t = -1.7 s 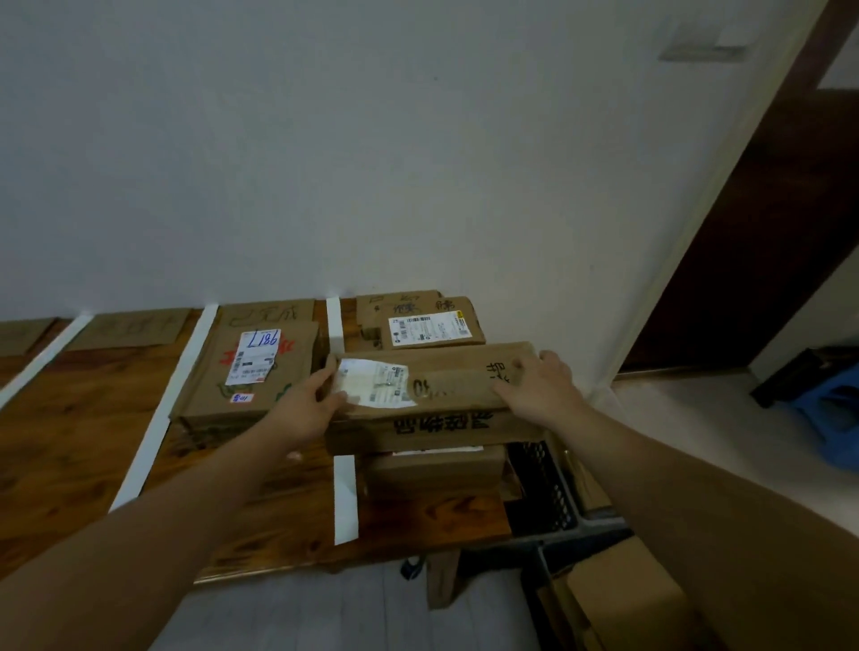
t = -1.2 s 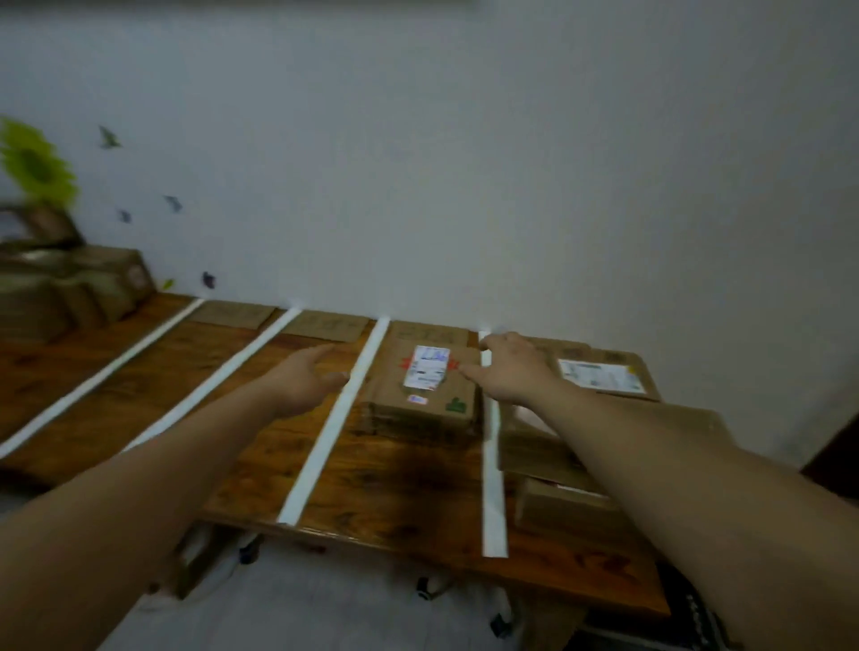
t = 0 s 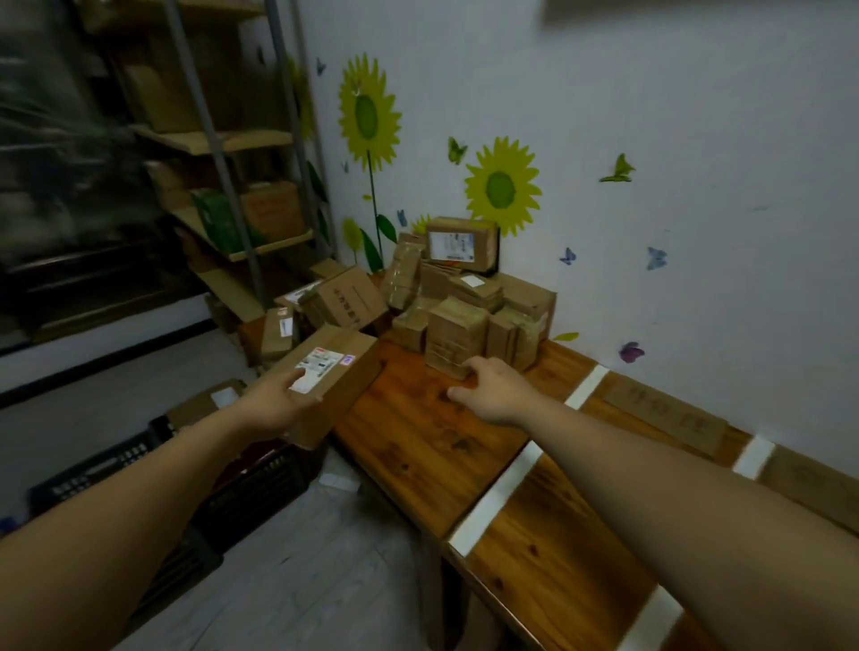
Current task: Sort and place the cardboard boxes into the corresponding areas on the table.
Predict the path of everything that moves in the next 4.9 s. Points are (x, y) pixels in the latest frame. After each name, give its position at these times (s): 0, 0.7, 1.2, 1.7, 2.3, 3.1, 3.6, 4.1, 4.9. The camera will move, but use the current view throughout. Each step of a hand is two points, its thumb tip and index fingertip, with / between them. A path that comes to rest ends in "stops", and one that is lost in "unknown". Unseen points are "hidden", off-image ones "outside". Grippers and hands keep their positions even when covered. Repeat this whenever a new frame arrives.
large cardboard box with white label and blue-lettered sticker: (325, 378) (265, 328) (261, 296) (309, 298) outside outside hidden hidden hidden
left hand: (323, 392)/(306, 362) (282, 358)/(277, 354) (296, 346)/(311, 321) (352, 355)/(367, 310) outside/(726, 590) outside outside outside outside
right hand: (443, 384)/(462, 359) (316, 375)/(337, 369) (333, 354)/(370, 337) (390, 375)/(450, 352) outside outside unknown

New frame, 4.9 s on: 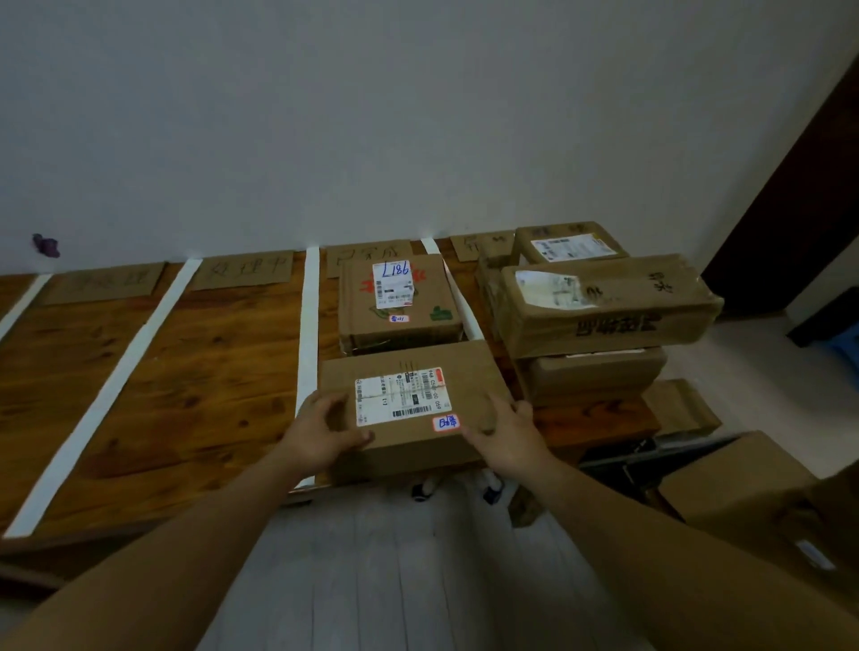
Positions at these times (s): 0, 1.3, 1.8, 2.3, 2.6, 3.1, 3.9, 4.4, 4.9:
large cardboard box with white label and blue-lettered sticker: (412, 405) hidden hidden hidden hidden hidden (441, 390) stops
left hand: (368, 434)/(346, 391) outside outside outside outside outside outside outside outside
right hand: (462, 421)/(491, 384) outside outside outside outside outside outside outside outside/(26, 368)

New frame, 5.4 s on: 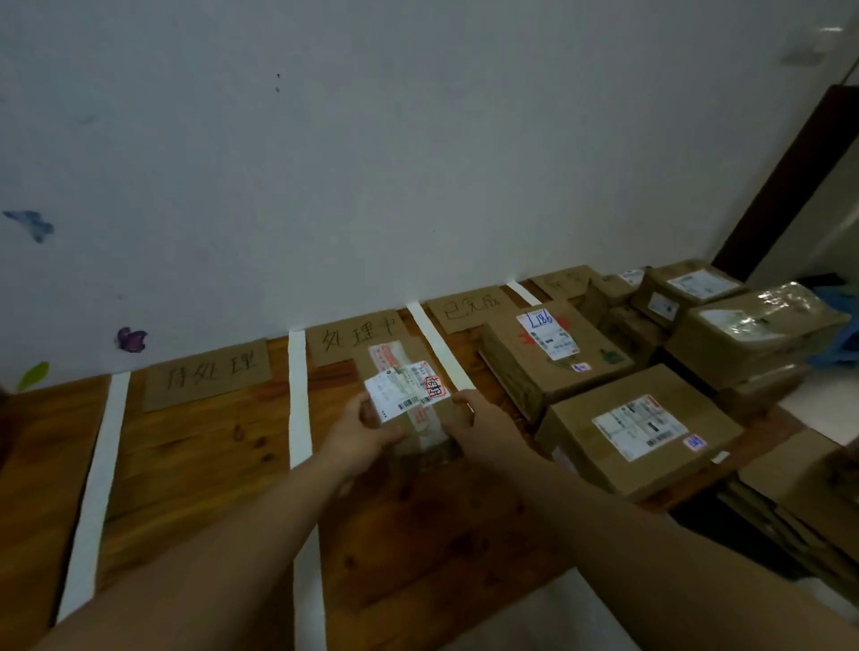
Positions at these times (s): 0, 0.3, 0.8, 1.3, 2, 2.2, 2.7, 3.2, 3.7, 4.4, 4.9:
narrow cardboard box with red-printed tape: (408, 399) (424, 398) (425, 389) (423, 378) (425, 379) (426, 379) (426, 377) (437, 375) stops
white divider strip: (301, 443) (301, 443) (301, 443) (301, 443) (299, 479) (301, 475) (319, 476) (261, 456) stops
left hand: (401, 429)/(379, 390) (426, 422)/(404, 387) (427, 421)/(411, 387) (365, 441)/(353, 404) (329, 511)/(314, 466) (332, 508)/(317, 463) (342, 495)/(319, 449) (17, 587)/outside unknown
right hand: (447, 407)/(450, 395) (462, 406)/(459, 389) (458, 410)/(452, 390) (422, 402)/(421, 374) (409, 429)/(405, 394) (411, 430)/(408, 396) (410, 420)/(405, 391) (191, 482)/(203, 429) outside outside outside

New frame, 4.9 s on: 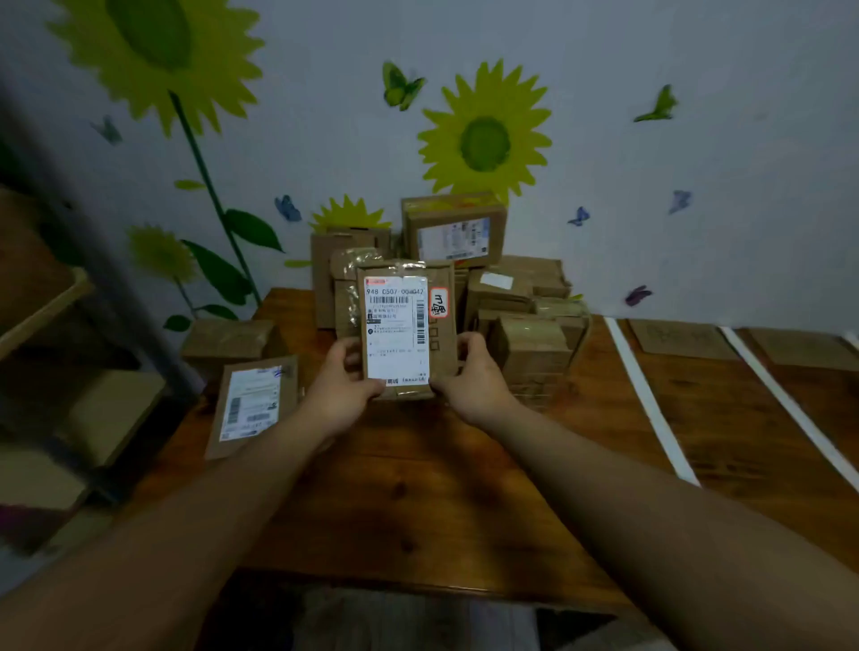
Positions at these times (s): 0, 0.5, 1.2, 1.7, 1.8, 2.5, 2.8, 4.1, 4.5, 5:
tall cardboard box with white label and red-edged sticker: (407, 329) (701, 332) outside outside outside outside outside stops
small taped cardboard box with large white label: (532, 357) (532, 357) (532, 357) (532, 357) (532, 357) (532, 357) (532, 357) (532, 357) (542, 423) (644, 343)
left hand: (384, 383)/(360, 337) (688, 413)/(656, 339) outside outside outside outside outside/(803, 340) (533, 342)/(507, 334) (531, 413)/(530, 420) (621, 405)/(611, 365)
right hand: (422, 371)/(446, 341) (769, 417)/(806, 377) outside outside outside outside outside (567, 347)/(568, 349) (577, 416)/(568, 421) (673, 406)/(682, 368)

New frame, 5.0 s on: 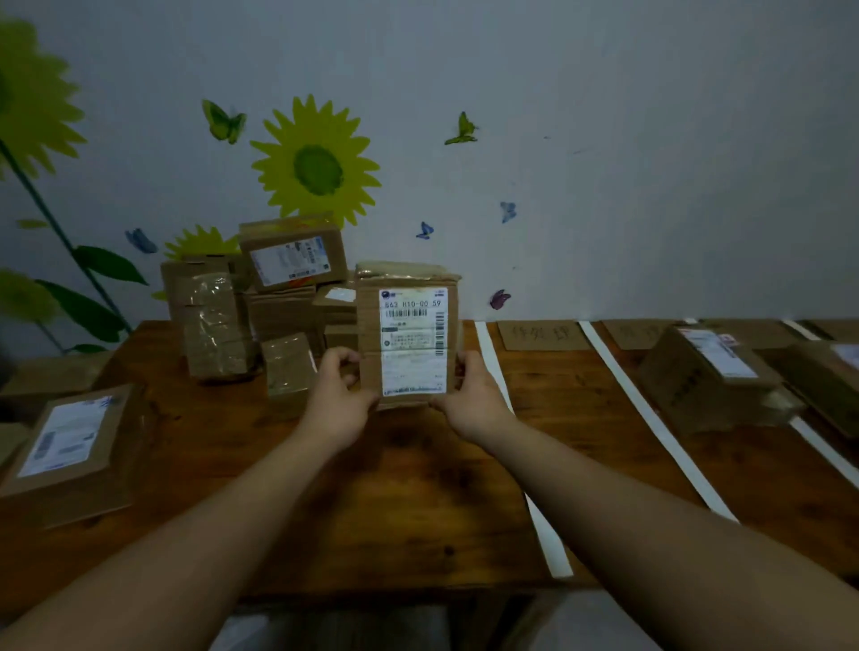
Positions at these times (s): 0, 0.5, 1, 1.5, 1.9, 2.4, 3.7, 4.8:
small taped cardboard box with large white label: (409, 336) (618, 378) outside outside (851, 468) (857, 462) stops
left hand: (380, 393)/(365, 357) (608, 439)/(587, 362) outside outside/(850, 440) outside/(838, 447) (830, 444)/(764, 403) (347, 341)/(321, 316) (340, 374)/(319, 339)
right hand: (424, 389)/(444, 355) (664, 448)/(689, 404) outside outside outside outside/(838, 401) (400, 344)/(403, 312) (433, 344)/(455, 313)

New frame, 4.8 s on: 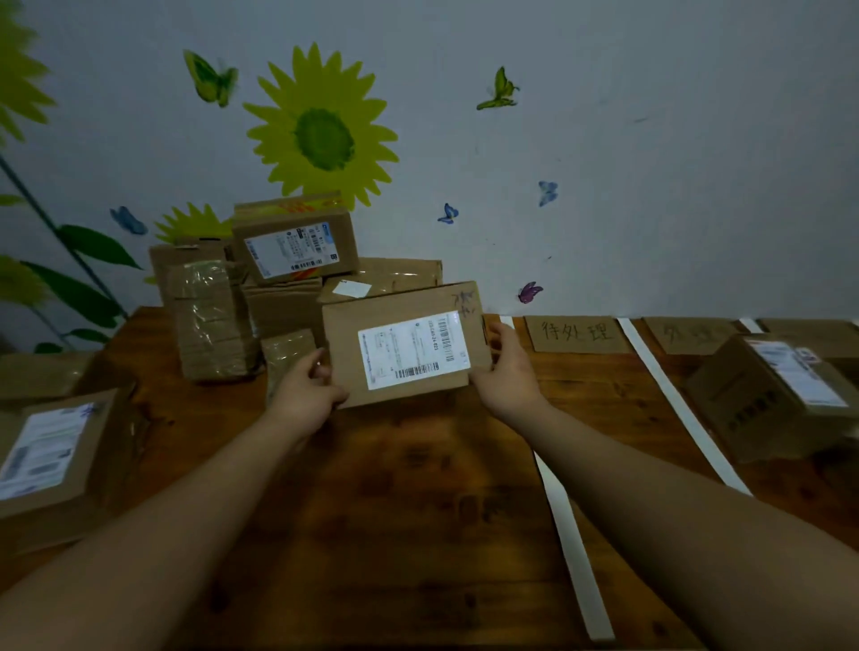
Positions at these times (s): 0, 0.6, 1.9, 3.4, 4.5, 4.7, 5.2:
flat cardboard box with white label and handwriting: (405, 344) (476, 387) outside hidden hidden (795, 502) (795, 502)
small tape-wrapped box with small label: (427, 328) (427, 328) (427, 328) (427, 328) (430, 342) (430, 364) (438, 338)
left hand: (347, 395)/(323, 350) (391, 408)/(374, 380) outside/(856, 487) (566, 476)/(502, 419) (417, 331)/(400, 320) (413, 325)/(419, 345) (419, 364)/(405, 328)
right hand: (458, 362)/(485, 322) (560, 428)/(594, 355) outside (661, 460)/(643, 424) (434, 341)/(441, 332) (451, 331)/(467, 336) (447, 364)/(472, 326)

